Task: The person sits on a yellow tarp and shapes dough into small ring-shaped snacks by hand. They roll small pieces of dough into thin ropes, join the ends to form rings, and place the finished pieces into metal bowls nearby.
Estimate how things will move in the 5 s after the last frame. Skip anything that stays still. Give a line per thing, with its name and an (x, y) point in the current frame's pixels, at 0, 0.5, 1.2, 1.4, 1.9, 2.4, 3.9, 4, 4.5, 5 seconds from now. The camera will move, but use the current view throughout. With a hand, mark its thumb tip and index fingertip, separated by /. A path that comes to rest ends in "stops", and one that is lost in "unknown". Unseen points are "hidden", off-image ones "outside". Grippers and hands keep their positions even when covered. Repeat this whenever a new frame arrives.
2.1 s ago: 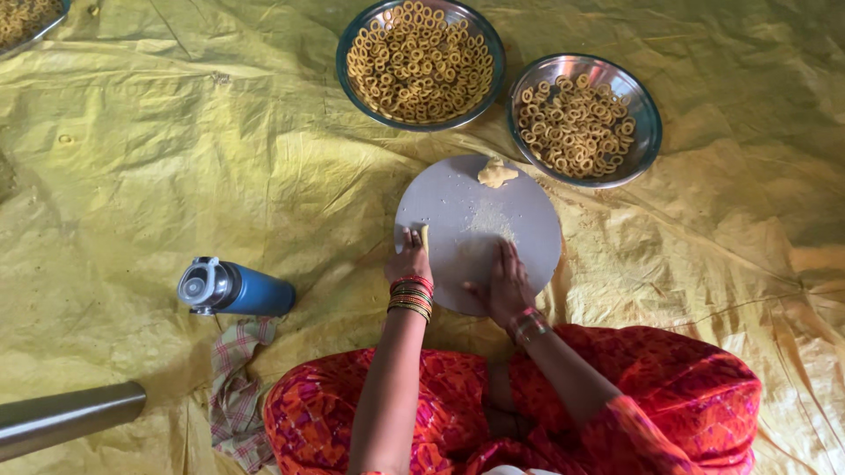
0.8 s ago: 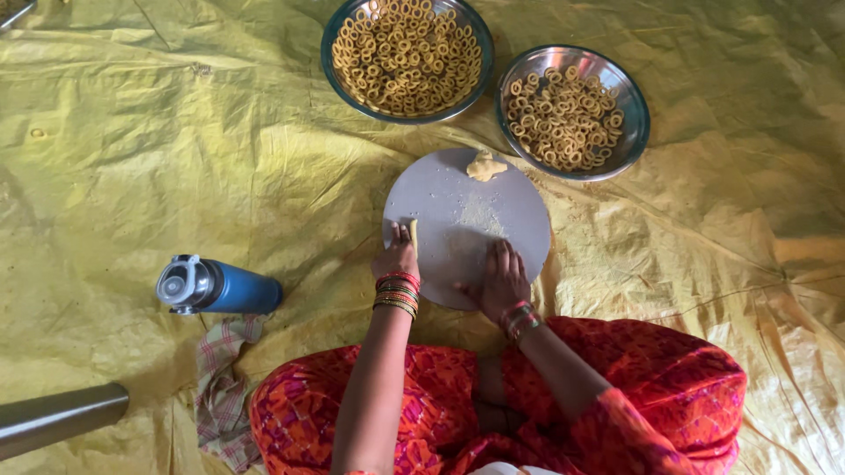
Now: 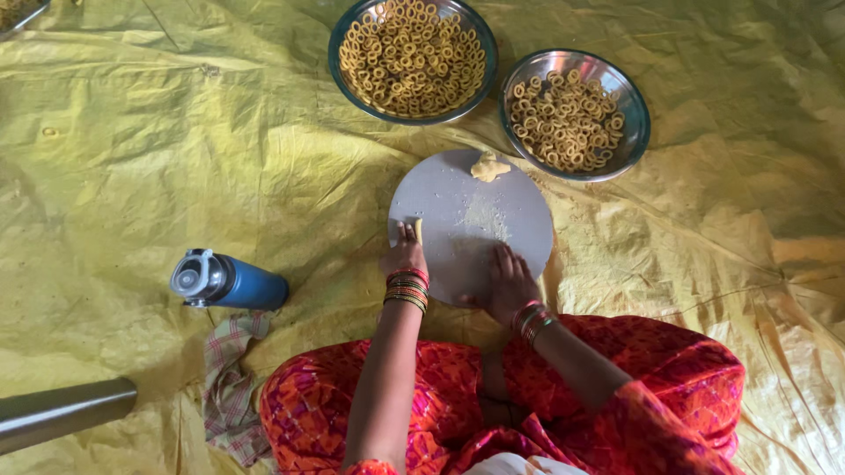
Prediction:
right hand: (461, 289)/(496, 239) (462, 268)/(496, 222) (469, 292)/(490, 235) (461, 268)/(487, 216) (450, 279)/(477, 221) (443, 279)/(465, 225) (510, 236)/(492, 233) (513, 219)/(500, 216) (515, 216)/(501, 210) (519, 223)/(505, 216)

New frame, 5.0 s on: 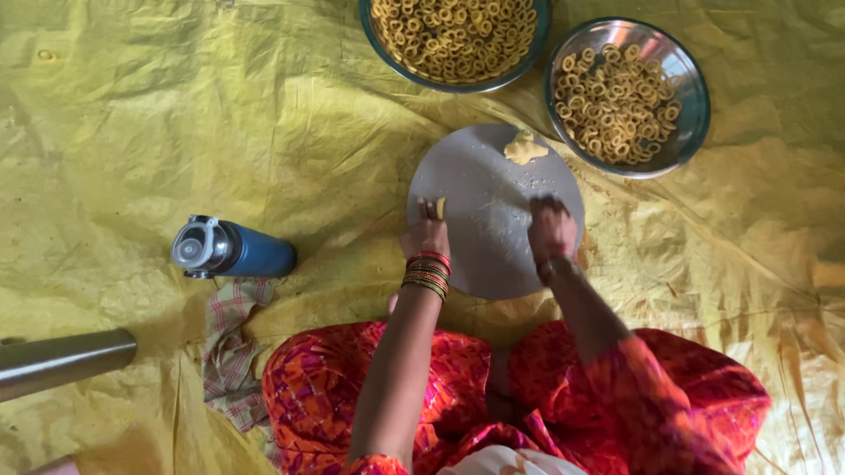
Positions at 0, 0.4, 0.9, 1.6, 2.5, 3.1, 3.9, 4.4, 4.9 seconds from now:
right hand: (545, 216)/(530, 206) (535, 267)/(510, 255) (525, 232)/(503, 224) (500, 252)/(480, 240) (499, 219)/(492, 214) (501, 216)/(492, 209) (430, 182)/(439, 148) (542, 198)/(564, 183) (465, 332)/(457, 314)

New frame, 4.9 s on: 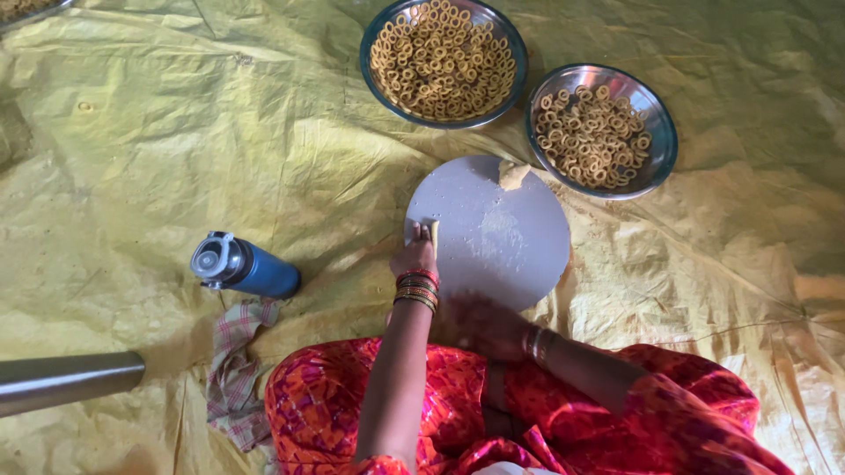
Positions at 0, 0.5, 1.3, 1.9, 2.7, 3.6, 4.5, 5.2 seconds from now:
left hand: (427, 266)/(419, 225) (422, 243)/(420, 221) (422, 242)/(421, 221) (422, 247)/(423, 223) (423, 252)/(422, 220) (424, 262)/(418, 242) (430, 267)/(430, 249) (430, 262)/(431, 245)
right hand: (464, 345)/(457, 326) (483, 237)/(472, 220) (476, 233)/(465, 226) (493, 211)/(486, 203) (496, 212)/(484, 196) (448, 243)/(457, 229) (488, 215)/(530, 188) (484, 226)/(526, 196)

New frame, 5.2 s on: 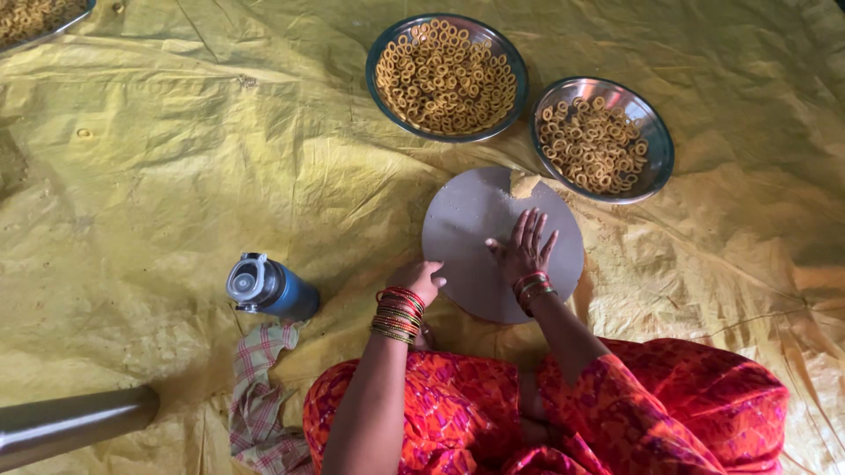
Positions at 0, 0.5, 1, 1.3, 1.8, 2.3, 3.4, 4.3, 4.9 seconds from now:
small yellow dough piece: hidden (502, 264) (505, 273) (513, 248) (512, 243) (506, 263) (505, 264) (518, 239) (521, 238)
right hand: (488, 241)/(526, 209) (479, 271)/(513, 236) (451, 302)/(483, 259) (462, 240)/(498, 207) (457, 233)/(490, 200) (456, 280)/(486, 235) (473, 309)/(510, 269) (505, 252)/(537, 220) (515, 258)/(549, 226)

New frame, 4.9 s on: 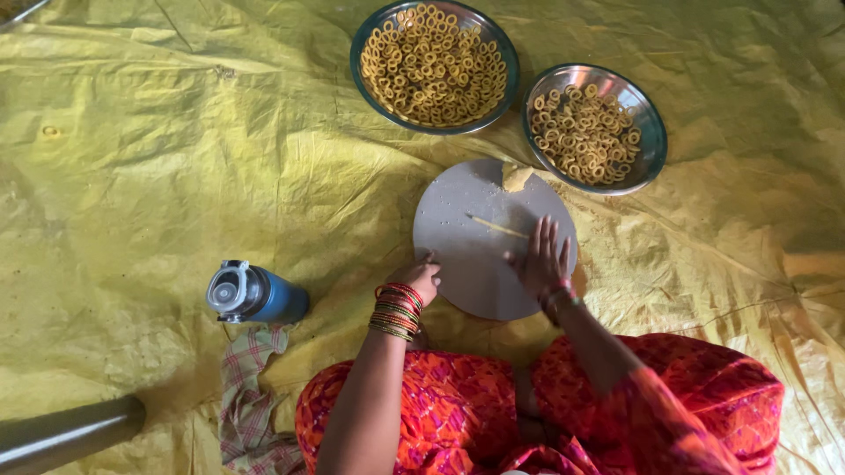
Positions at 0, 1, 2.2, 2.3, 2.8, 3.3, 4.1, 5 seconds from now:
small yellow dough piece: (512, 232) (519, 223) (512, 228) (506, 238) (509, 238) (503, 263) (507, 238) (497, 250)
left hand: (436, 279)/(437, 269) (439, 282)/(437, 272) (439, 275)/(437, 262) (439, 275)/(438, 260) (439, 276)/(436, 261) (441, 272)/(437, 256) (433, 262)/(429, 262) (430, 237)/(430, 233)
right hand: (506, 252)/(540, 220) (509, 241)/(541, 207) (495, 241)/(529, 209) (491, 260)/(526, 224) (480, 249)/(512, 212) (465, 304)/(492, 256) (459, 232)/(492, 196) (444, 283)/(466, 241)

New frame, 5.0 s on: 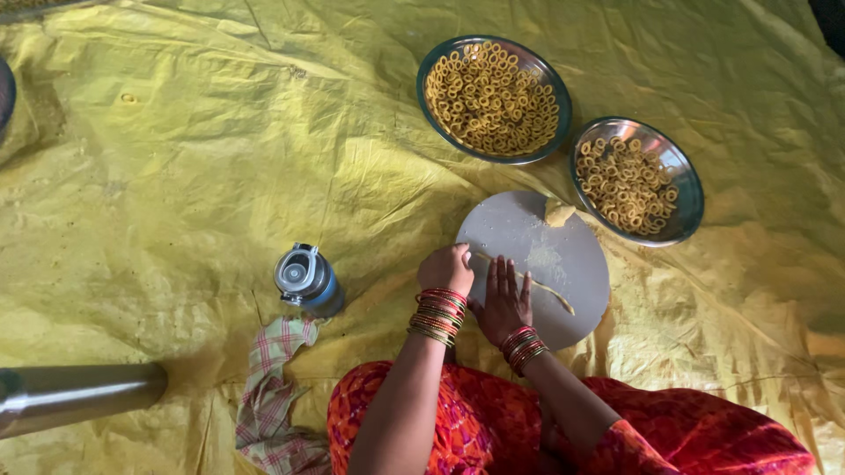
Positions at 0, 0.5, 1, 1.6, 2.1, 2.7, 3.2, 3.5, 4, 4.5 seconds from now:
small yellow dough piece: (524, 276) (521, 275) (534, 253) (527, 260) (535, 256) (528, 266) (532, 261) (520, 282) (517, 286) (525, 272)
left hand: (466, 252)/(465, 248) (458, 244)/(454, 227) (460, 245)/(456, 228) (461, 245)/(459, 228) (461, 247)/(458, 231) stops
right hand: (467, 301)/(495, 262) (473, 286)/(484, 255) (464, 250)/(481, 216) (463, 270)/(476, 232) (464, 248)/(495, 216) (464, 265)/(480, 229) (466, 256)/(491, 223) (463, 295)/(481, 257) (455, 309)/(477, 268) (476, 278)/(513, 247)

